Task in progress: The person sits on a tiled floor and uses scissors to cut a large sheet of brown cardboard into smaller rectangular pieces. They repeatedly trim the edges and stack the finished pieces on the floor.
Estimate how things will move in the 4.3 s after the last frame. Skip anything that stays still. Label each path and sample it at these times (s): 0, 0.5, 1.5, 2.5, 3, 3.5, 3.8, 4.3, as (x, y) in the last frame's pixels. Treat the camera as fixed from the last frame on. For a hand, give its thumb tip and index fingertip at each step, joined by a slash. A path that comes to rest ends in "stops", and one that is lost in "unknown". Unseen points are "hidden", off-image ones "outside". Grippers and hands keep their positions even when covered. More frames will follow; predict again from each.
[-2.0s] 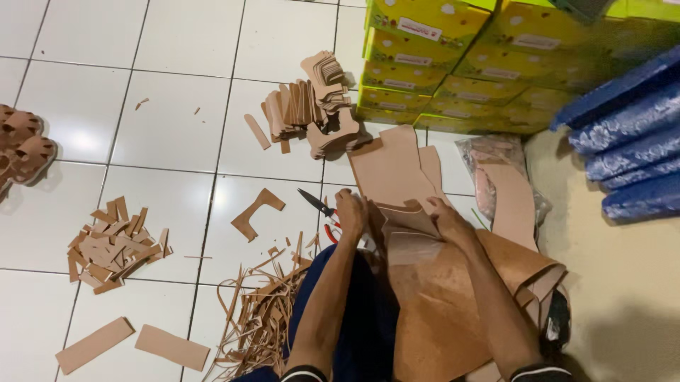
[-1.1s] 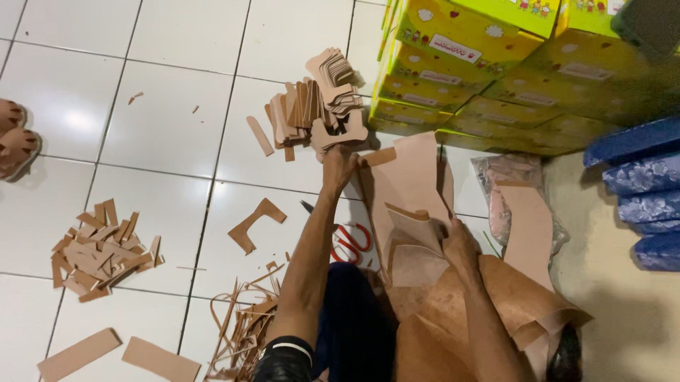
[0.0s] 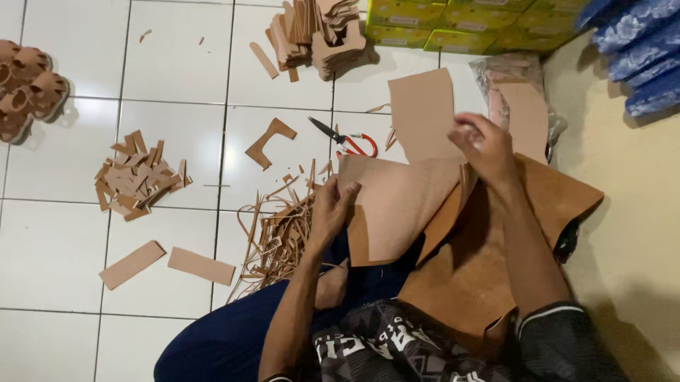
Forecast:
red-handled scissors: (342, 139) (342, 141) (425, 316) (426, 297) (426, 296) (407, 286) (400, 276) (400, 249)
tan cardboard sheet: (398, 207) (384, 220) (413, 206) (439, 212) (425, 219) (424, 219) (423, 219) (433, 215)
left hand: (356, 187)/(354, 190) (361, 223)/(355, 215) (379, 216)/(372, 190) (421, 229)/(406, 200) (398, 238)/(384, 209) (384, 248)/(374, 217) (380, 251)/(371, 220) (385, 254)/(375, 220)
right hand: (450, 133)/(458, 118) (346, 156)/(343, 124) (411, 320)/(414, 312) (433, 292)/(406, 295) (418, 288)/(412, 308) (417, 272)/(385, 295) (397, 266)/(397, 294) (397, 241)/(402, 270)

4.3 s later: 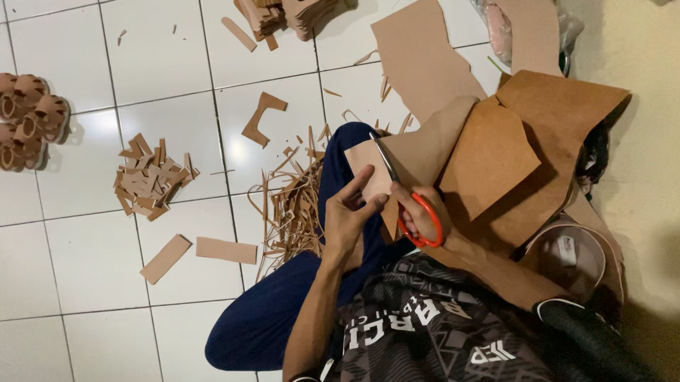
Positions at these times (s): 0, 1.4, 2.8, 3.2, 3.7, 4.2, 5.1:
red-handled scissors: (402, 193) (426, 9) (442, 147) (434, 143) (469, 163) (426, 148) (394, 194)
tan cardboard sheet: (423, 146) (401, 57) stops
tan cardboard sheet: (423, 55) (423, 55) (418, 45) (427, 43) (462, 92) (422, 93) (413, 96)
rectangular cardboard strip: (368, 175) (209, 239) hidden hidden (206, 235) stops
left hand: (385, 201)/(371, 169) (243, 240)/(242, 238) (415, 43)/(374, 16) (415, 21)/(402, 21) (428, 100)/(425, 98) (389, 112)/(392, 92) (392, 128)/(384, 94)
right hand: (397, 186)/(408, 215) (409, 11)/outside (432, 149)/(428, 151) (422, 143)/(418, 143) (457, 162)/(460, 139) (419, 145)/(410, 150) (405, 180)/(378, 197)

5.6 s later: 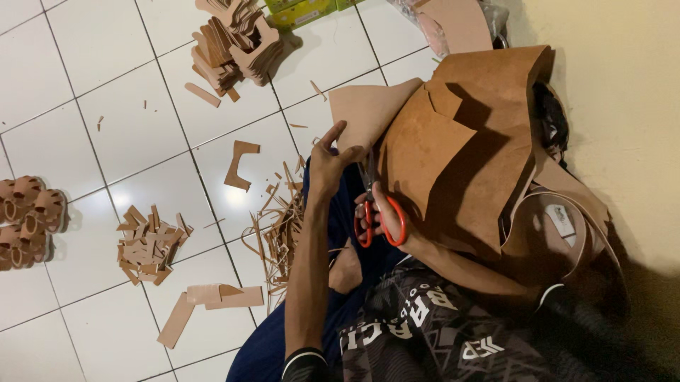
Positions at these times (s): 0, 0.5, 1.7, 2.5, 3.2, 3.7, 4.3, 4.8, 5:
red-handled scissors: (373, 198) (372, 198) (381, 164) (334, 167) (317, 197) (321, 196) (318, 199) (315, 202) (313, 204)
tan cardboard sheet: (372, 115) (367, 115) (392, 120) (316, 60) stops
rectangular cardboard strip: (176, 320) (176, 320) (176, 320) (176, 320) (176, 320) (186, 319) (211, 296) (213, 304) (213, 304)
rectangular cardboard strip: hidden hidden (361, 136) (283, 220) (207, 286) stops
left hand: (357, 152)/(343, 126) (356, 154)/(341, 125) (370, 172)/(355, 140) (302, 241)/(281, 225) (201, 298)/(178, 309) (188, 310)/(169, 319) (214, 286)/(186, 300) (249, 275)/(231, 267) (247, 233)/(234, 231)
right hand: (379, 186)/(360, 203) (369, 189)/(362, 199) (379, 143)/(372, 163) (324, 168)/(331, 172) (310, 202)/(317, 206) (314, 199)/(320, 204) (309, 202)/(315, 208) (308, 204)/(315, 211) (308, 198)/(314, 213)

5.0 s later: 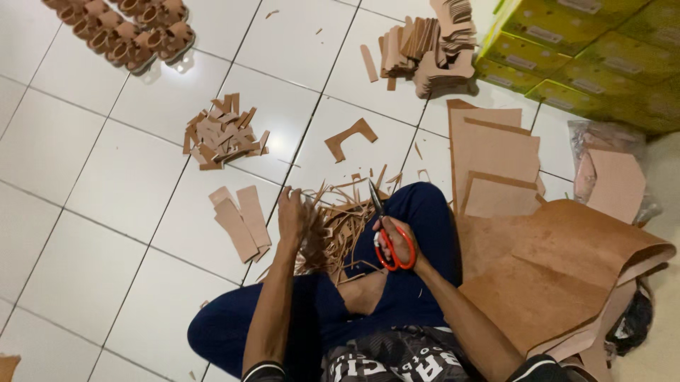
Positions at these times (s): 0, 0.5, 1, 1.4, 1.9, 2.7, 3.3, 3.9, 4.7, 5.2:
red-handled scissors: (385, 225) (376, 230) (377, 230) (399, 221) (403, 271) (382, 269) (386, 264) (384, 263) (379, 254) (382, 260)
U-shaped cardboard piece: (350, 135) (362, 138) (342, 165) (374, 222) (327, 221) (314, 236) (335, 250) (335, 243) (310, 236) (313, 200)
left hand: (308, 198)/(299, 188) (348, 141)/(345, 138) (351, 163)/(346, 151) (373, 232)/(365, 215) (350, 223)/(338, 201) (345, 235)/(332, 207) (355, 244)/(350, 229) (350, 237)/(345, 223) (353, 239)/(344, 221) (348, 240)/(328, 203)
right hand: (387, 217)/(377, 231) (380, 224)/(370, 236) (381, 221)/(369, 232) (384, 227)/(384, 217) (389, 269)/(392, 249) (369, 272)/(369, 274) (375, 268)/(378, 282) (375, 265)/(367, 272) (366, 260)/(361, 248) (370, 263)/(363, 263)

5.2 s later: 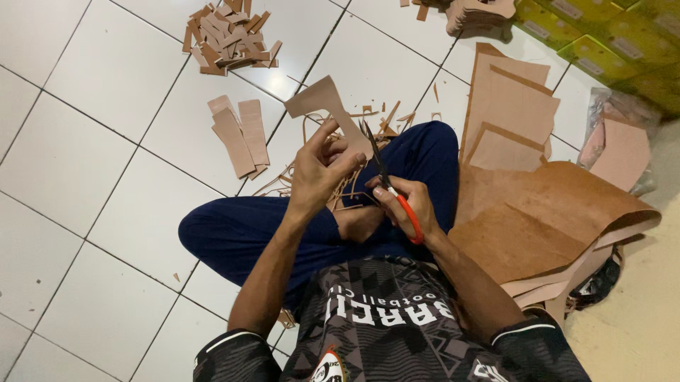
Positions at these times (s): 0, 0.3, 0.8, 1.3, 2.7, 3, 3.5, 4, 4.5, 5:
red-handled scissors: (390, 187) (393, 194) (390, 192) (387, 200) (389, 178) (389, 176) (393, 189) (373, 178) (376, 179) (386, 187)
U-shaped cardboard piece: (333, 109) (344, 107) (352, 121) (350, 135) (379, 178) (380, 181) (356, 182) (325, 163) (323, 165) (313, 156)
left hand: (362, 157)/(346, 117) (358, 154)/(346, 118) (363, 159)/(356, 135) (355, 148)/(349, 126) (367, 156)/(361, 138) (371, 162)/(366, 141) (357, 167)/(343, 129) (352, 147)/(341, 125) (349, 153)/(334, 131) (341, 148)/(340, 131)
right hand: (378, 187)/(369, 188) (378, 195)/(376, 199) (380, 192)/(371, 195) (376, 198)/(371, 202) (374, 182)/(366, 181) (376, 179)/(371, 185) (383, 189)/(375, 194) (362, 178)/(357, 180) (365, 178)/(353, 178) (372, 187)/(383, 202)

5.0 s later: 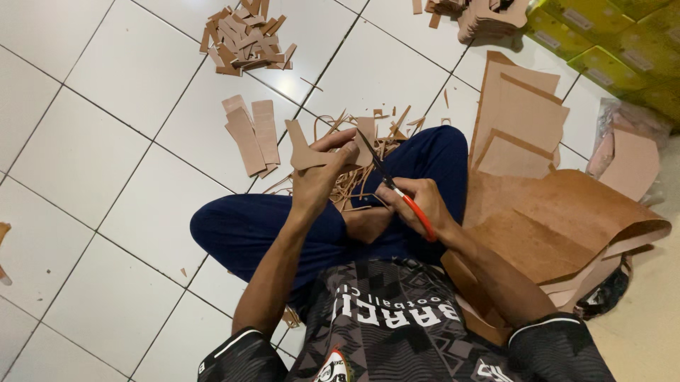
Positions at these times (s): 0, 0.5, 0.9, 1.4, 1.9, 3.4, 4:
red-handled scissors: (395, 188) (395, 186) (391, 187) (405, 189) (420, 195) hidden hidden
U-shaped cardboard piece: (324, 155) (339, 163) (348, 163) (359, 163) (450, 123) outside outside
left hand: (352, 148)/(351, 132) (365, 156)/(365, 143) (370, 155)/(369, 143) (381, 155)/(380, 144) (455, 124)/(455, 116) (329, 146)/(328, 144) outside
right hand: (381, 188)/(391, 204) (387, 187)/(376, 194) (385, 186)/(377, 200) (401, 196)/(413, 175) (480, 139)/(476, 132) outside outside

